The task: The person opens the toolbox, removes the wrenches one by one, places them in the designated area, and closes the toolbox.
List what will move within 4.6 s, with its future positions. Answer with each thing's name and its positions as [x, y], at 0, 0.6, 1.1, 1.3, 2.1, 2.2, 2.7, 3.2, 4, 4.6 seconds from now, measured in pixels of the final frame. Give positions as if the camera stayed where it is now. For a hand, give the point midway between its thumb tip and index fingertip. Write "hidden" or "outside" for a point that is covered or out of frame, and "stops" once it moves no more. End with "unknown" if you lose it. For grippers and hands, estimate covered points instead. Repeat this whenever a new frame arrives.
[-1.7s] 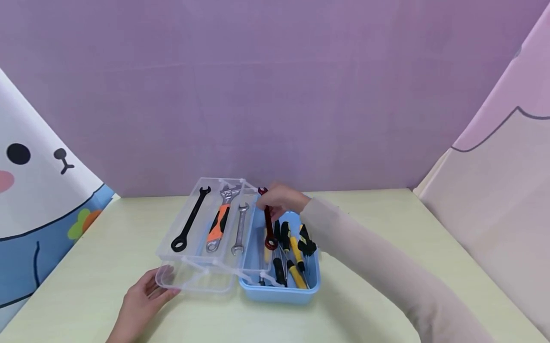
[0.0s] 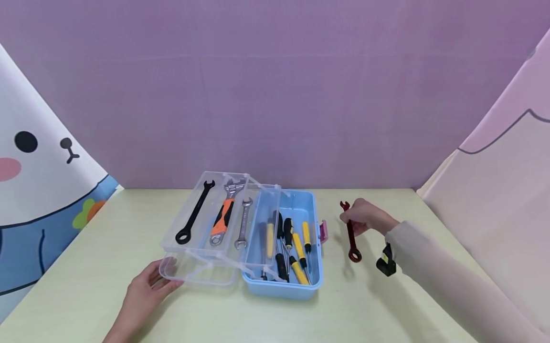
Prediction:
dark red wrench: [351, 232] [344, 246] stops
right hand: [345, 223] [339, 235] [338, 236] [338, 237] [340, 238] [340, 239] [340, 238] [342, 224] [327, 203] [303, 196]

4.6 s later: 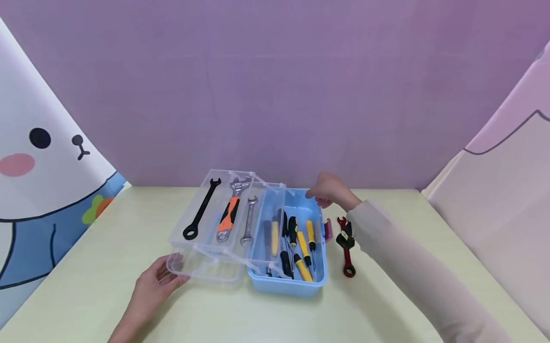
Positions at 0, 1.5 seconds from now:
right hand: [308, 195] [257, 202]

